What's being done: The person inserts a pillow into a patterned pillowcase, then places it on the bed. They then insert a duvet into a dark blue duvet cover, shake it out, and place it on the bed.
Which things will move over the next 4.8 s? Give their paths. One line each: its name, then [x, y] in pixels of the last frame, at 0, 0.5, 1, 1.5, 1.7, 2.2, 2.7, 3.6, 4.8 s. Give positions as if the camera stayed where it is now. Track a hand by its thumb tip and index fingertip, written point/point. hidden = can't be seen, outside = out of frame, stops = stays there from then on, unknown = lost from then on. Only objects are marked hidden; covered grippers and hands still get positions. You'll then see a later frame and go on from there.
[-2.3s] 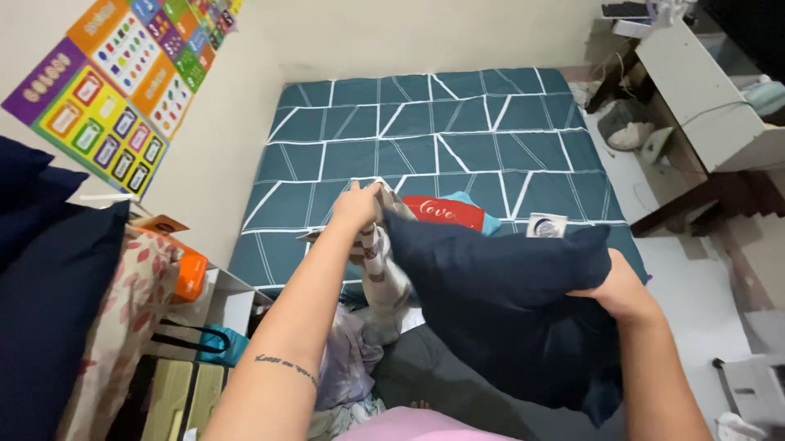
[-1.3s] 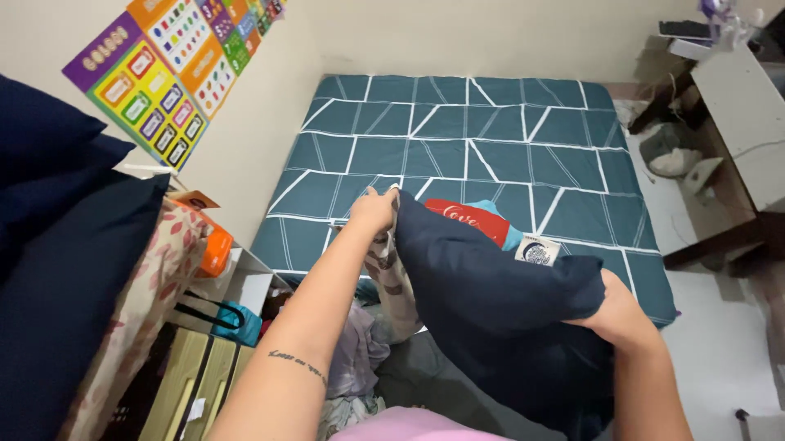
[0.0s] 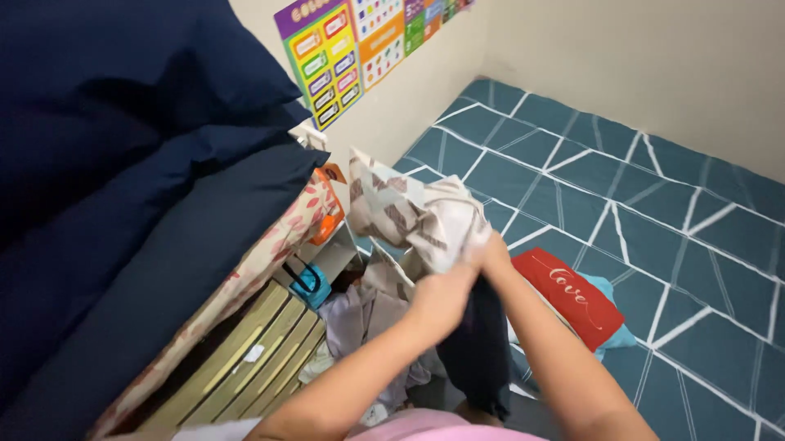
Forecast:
navy blue pillow: [476, 331] [442, 270] [480, 268] [465, 293] [461, 295] [448, 282] [499, 279] [605, 258] [598, 266]
white and brown patterned pillowcase: [417, 214] [422, 175] [443, 140] [404, 160] [395, 149] [394, 136] [473, 151] [616, 142] [622, 159]
left hand: [455, 285]/[466, 248] [463, 256]/[421, 216] [441, 210]/[415, 201] [389, 203]/[380, 201] [414, 194]/[404, 189] [431, 197]/[421, 187] [489, 259]/[486, 242] [487, 183]/[503, 183] [502, 248]/[510, 253]
right hand: [454, 241]/[462, 223] [437, 176]/[452, 155] [476, 141]/[474, 131] [441, 226]/[452, 207] [440, 267]/[447, 216] [425, 200]/[426, 190] [484, 136]/[471, 131] [603, 129]/[583, 128] [548, 169]/[532, 170]

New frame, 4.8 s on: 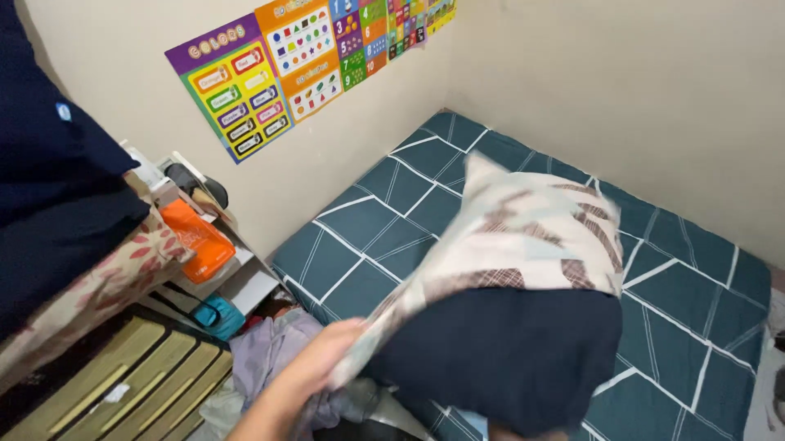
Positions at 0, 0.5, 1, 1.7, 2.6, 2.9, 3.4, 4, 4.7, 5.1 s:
navy blue pillow: [503, 343] [457, 302] [403, 350] [330, 343] [325, 387] [334, 341] [375, 280] [333, 300] [388, 281] [333, 299]
white and brown patterned pillowcase: [521, 239] [431, 236] [359, 296] [264, 289] [248, 352] [263, 324] [255, 281] [279, 252] [324, 268] [307, 245]
left hand: [368, 330]/[379, 335] [419, 290]/[386, 260] [369, 241]/[384, 257] [255, 248]/[276, 245] [197, 322]/[199, 316] [271, 401]/[242, 384] [360, 333]/[335, 297] [277, 273]/[263, 265] [345, 292]/[333, 271] [305, 252]/[283, 236]
right hand: [464, 233]/[451, 230] [480, 269]/[462, 262] [447, 302]/[441, 287] [289, 306]/[297, 303] [294, 302]/[275, 305] [302, 261]/[279, 259] [289, 246]/[275, 241] [299, 303]/[288, 274] [320, 276]/[315, 249] [342, 268]/[336, 237]

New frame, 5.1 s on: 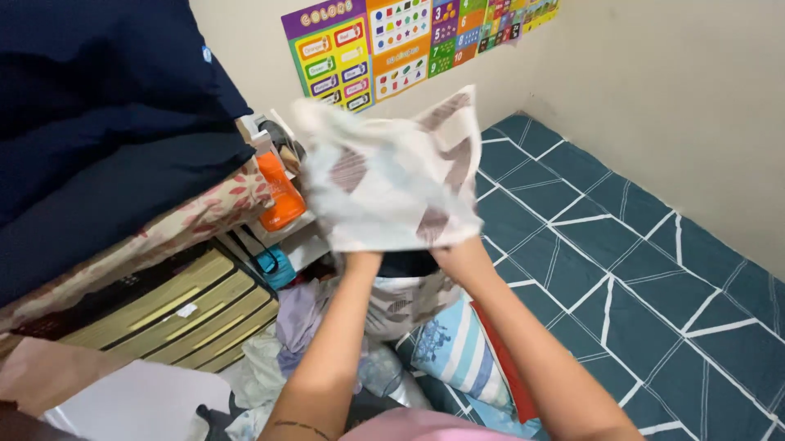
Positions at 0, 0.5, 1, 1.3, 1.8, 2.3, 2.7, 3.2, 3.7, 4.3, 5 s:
navy blue pillow: [408, 263] [452, 258] hidden hidden hidden hidden hidden hidden hidden hidden hidden
white and brown patterned pillowcase: [395, 208] [467, 271] [487, 229] [411, 242] [506, 269] [498, 278] [405, 238] [374, 247] [341, 246] [405, 230] [379, 287]
left hand: [387, 217]/[369, 198] [404, 315]/[369, 272] [441, 234]/[432, 222] [429, 224]/[421, 215] [443, 277]/[451, 268] [356, 261]/[369, 266] [424, 226]/[416, 194] [378, 215]/[375, 180] [321, 214]/[306, 172] [339, 246]/[324, 196] [383, 226]/[379, 228]
right hand: [430, 233]/[430, 204] [450, 200]/[447, 191] [544, 202]/[534, 194] [506, 279]/[495, 280] [460, 284]/[442, 293] [467, 272]/[454, 283] [467, 325]/[478, 336] [424, 263]/[438, 227] [413, 220]/[408, 204] [454, 206]/[453, 194] [415, 287]/[417, 299]

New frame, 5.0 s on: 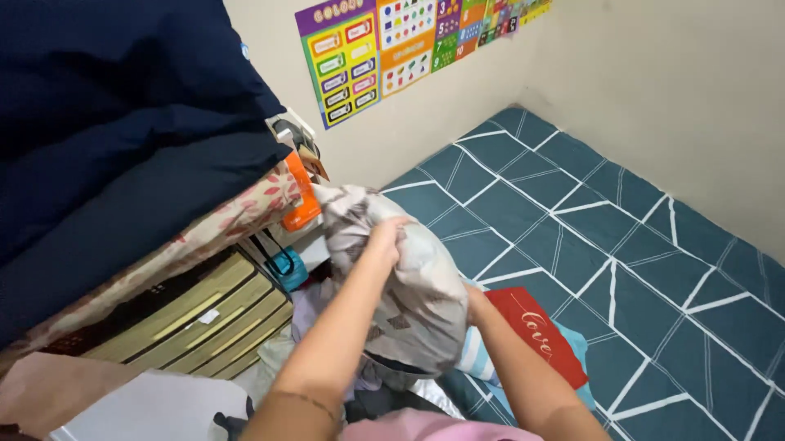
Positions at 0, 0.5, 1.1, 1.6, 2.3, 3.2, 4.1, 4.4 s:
white and brown patterned pillowcase: [405, 282] [405, 251] [433, 173] [432, 182] stops
left hand: [407, 221]/[403, 223] [402, 208]/[408, 210] [407, 150]/[408, 153] [388, 226]/[367, 225] [418, 161]/[407, 151] [299, 97]/[287, 72] [16, 325]/[32, 303] outside
right hand: [445, 279]/[445, 291] [452, 266]/[429, 277] [476, 182]/[465, 181] [461, 216]/[468, 227] [442, 143]/[443, 143] [243, 16]/[242, 36] [137, 223]/[119, 225] [59, 332]/[40, 345]

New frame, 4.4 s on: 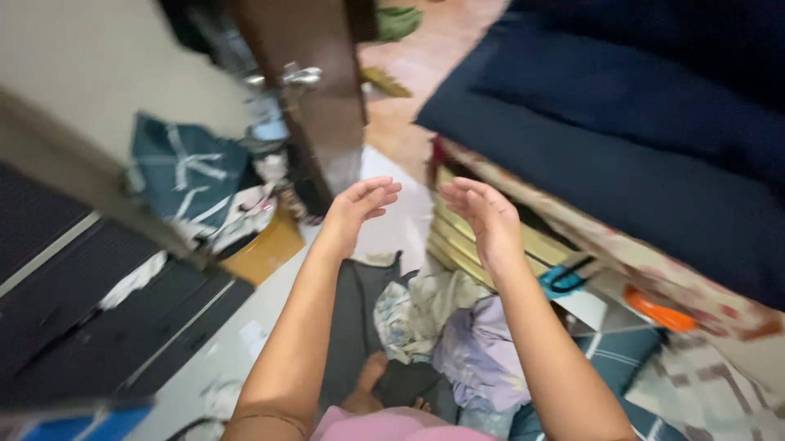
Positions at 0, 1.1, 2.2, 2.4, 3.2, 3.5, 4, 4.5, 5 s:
teal pillowcase with white lines: [186, 172] [186, 172] [247, 107] [242, 96] [340, 142] [415, 170] [541, 250] [669, 364] [732, 319]
teal pillowcase with white lines: hidden hidden hidden hidden [300, 185] [289, 176] [453, 189] [584, 255] [648, 256]
left hand: [380, 192]/[388, 181] [225, 200]/[227, 193] [214, 190]/[201, 207] [220, 187]/[204, 198] [271, 165]/[264, 158] [285, 146]/[285, 138] [456, 171]/[462, 158] [598, 237]/[602, 223] [687, 189]/[728, 164]
right hand: [472, 195]/[456, 183] [230, 162]/[230, 159] [263, 96]/[263, 96] [257, 87]/[254, 92] [359, 128]/[356, 130] [456, 141]/[442, 148] [590, 230]/[587, 225] [748, 332]/[731, 323] outside

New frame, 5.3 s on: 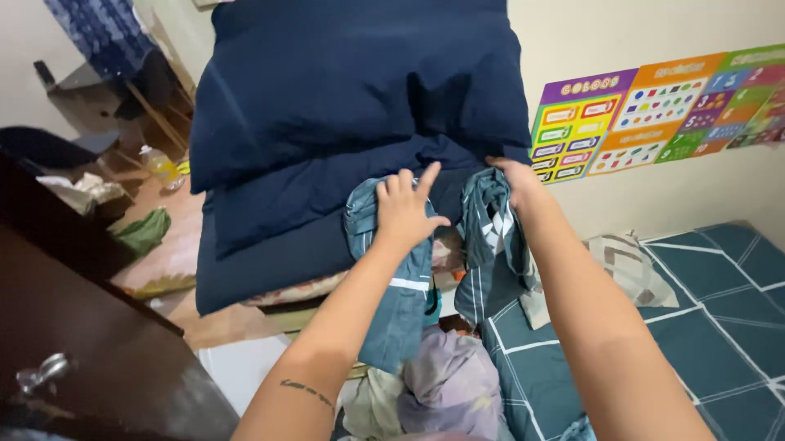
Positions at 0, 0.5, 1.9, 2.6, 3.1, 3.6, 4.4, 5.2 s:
teal pillowcase with white lines: [493, 239] [492, 236] [460, 272] [542, 274] [694, 244] [676, 189] [617, 148] [354, 38]
teal pillowcase with white lines: [392, 276] [398, 276] [393, 254] [318, 197] [383, 278] [397, 270] [396, 55] hidden
cream pillow with red leaf print: [325, 288] [325, 288] [421, 235] [483, 182] [619, 174] [673, 153] [588, 131] [462, 56]
stack of navy blue pillows: [350, 141] [350, 141] [345, 116] [305, 47] [350, 174] [367, 159] [364, 182] [364, 182]
left hand: [445, 217]/[430, 161] [434, 220]/[448, 167] [380, 171]/[384, 150] [325, 89]/[333, 73] [404, 208]/[402, 193] [395, 214]/[410, 199] outside [245, 95]/[273, 80]
right hand: [484, 158]/[478, 160] [481, 163]/[478, 173] [441, 204]/[437, 202] [538, 202]/[525, 200] [688, 147]/[678, 147] [687, 80]/[677, 82] [620, 17]/[618, 22] [257, 82]/[250, 72]

